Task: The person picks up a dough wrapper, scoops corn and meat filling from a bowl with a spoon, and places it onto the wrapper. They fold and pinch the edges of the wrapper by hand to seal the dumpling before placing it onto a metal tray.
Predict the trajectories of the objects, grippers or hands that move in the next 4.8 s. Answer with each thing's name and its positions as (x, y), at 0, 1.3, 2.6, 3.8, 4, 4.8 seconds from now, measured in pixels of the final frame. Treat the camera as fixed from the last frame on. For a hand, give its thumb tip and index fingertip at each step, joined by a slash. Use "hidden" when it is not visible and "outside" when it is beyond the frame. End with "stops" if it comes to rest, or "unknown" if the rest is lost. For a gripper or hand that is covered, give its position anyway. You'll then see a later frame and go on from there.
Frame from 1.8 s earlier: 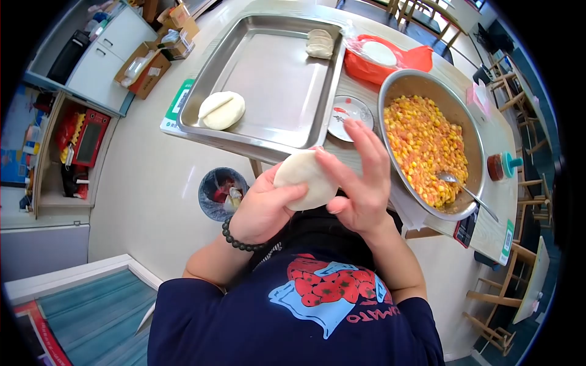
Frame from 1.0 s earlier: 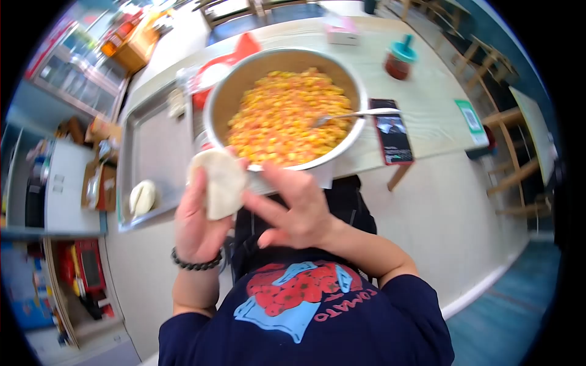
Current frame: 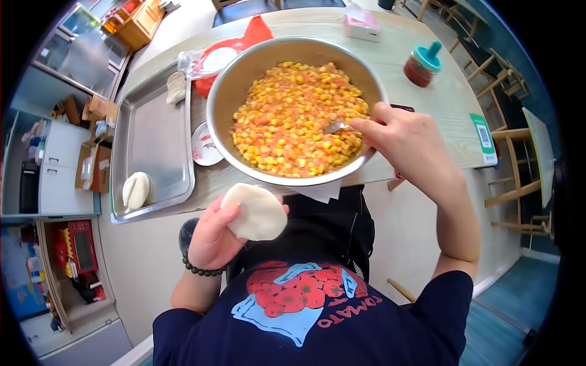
round white dumpling wrapper: (255, 212) (255, 196) (295, 127) (288, 111) (283, 104) (277, 113)
metal spoon: (353, 126) (344, 123) (344, 106) (339, 105) (353, 75) (372, 106)
left hand: (231, 201)/(258, 186) (230, 169)/(273, 164) (252, 97)/(302, 89) (242, 91)/(291, 73) (238, 84)/(283, 64) (246, 93)/(284, 79)
right hand: (380, 140)/(371, 128) (369, 129)/(354, 126) (387, 132)/(368, 111) (383, 137)/(363, 115) (393, 116)/(382, 88) (417, 138)/(404, 114)

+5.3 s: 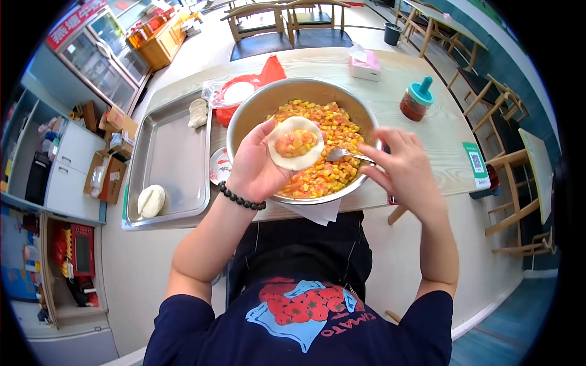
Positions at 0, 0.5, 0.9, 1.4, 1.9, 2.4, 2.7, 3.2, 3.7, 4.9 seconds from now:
round white dumpling wrapper: (296, 144) (318, 168) (323, 167) (322, 178) (317, 193) (311, 201) (310, 207) (318, 199) (323, 202) (331, 200)
left hand: (272, 121)/(306, 119) (336, 189)/(339, 155) (336, 186)/(333, 146) (331, 199)/(334, 157) (321, 193)/(340, 191) (325, 206)/(339, 197) (321, 210)/(334, 200) (323, 200)/(341, 193) (323, 201)/(340, 192) (330, 192)/(348, 187)
right hand: (370, 172)/(367, 162) (335, 168)/(337, 162) (345, 183)/(359, 174) (348, 193)/(362, 186) (346, 206)/(355, 201) (339, 221)/(346, 210) (335, 217)/(343, 208) (340, 209)/(348, 199) (343, 205)/(349, 199) (346, 202)/(353, 194)

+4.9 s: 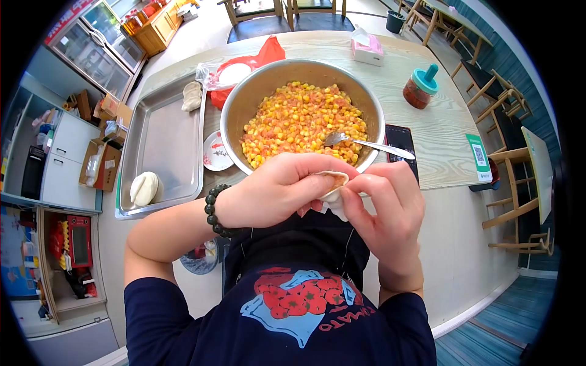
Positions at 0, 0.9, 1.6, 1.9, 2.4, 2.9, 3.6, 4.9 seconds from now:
round white dumpling wrapper: (332, 188) (325, 187) (333, 187) (329, 193) (325, 200) (337, 219) (379, 227) (385, 208)
left hand: (331, 179)/(351, 175) (327, 175)/(350, 166) (329, 153)/(360, 168) (327, 154)/(355, 172) (327, 161)/(351, 178) (331, 182)/(349, 200) (382, 200)/(398, 217) (382, 176)/(408, 190)
right hand: (348, 191)/(357, 182) (343, 187)/(353, 180) (349, 185)/(358, 173) (344, 187)/(350, 178) (342, 191)/(351, 185) (348, 208)/(364, 200) (384, 231)/(397, 207) (393, 210)/(404, 205)

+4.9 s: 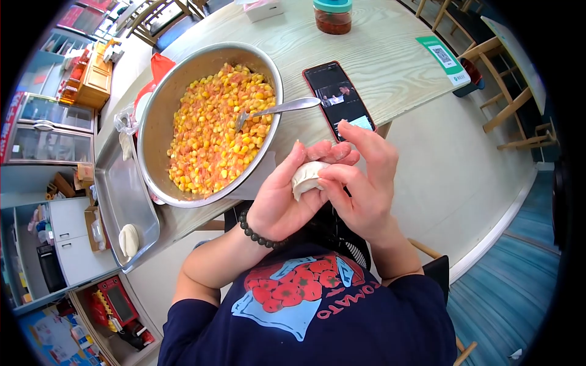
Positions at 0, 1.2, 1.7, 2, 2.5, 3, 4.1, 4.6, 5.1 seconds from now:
round white dumpling wrapper: (309, 179) (314, 185) (318, 193) (322, 193) (327, 194) (329, 196) (325, 210) (117, 182) (136, 161)
left hand: (291, 141)/(331, 144) (304, 156)/(340, 153) (313, 159)/(353, 173) (305, 150)/(355, 177) (301, 149)/(356, 171) (301, 149)/(351, 162) (292, 159)/(349, 173) (118, 179)/(121, 173) (132, 164)/(132, 160)
right hand: (325, 175)/(331, 166) (333, 189)/(345, 179) (330, 194)/(338, 185) (328, 198)/(330, 190) (324, 202)/(326, 197) (323, 209)/(326, 203) (317, 218)/(332, 187) (330, 219)/(360, 157) (317, 188)/(330, 152)

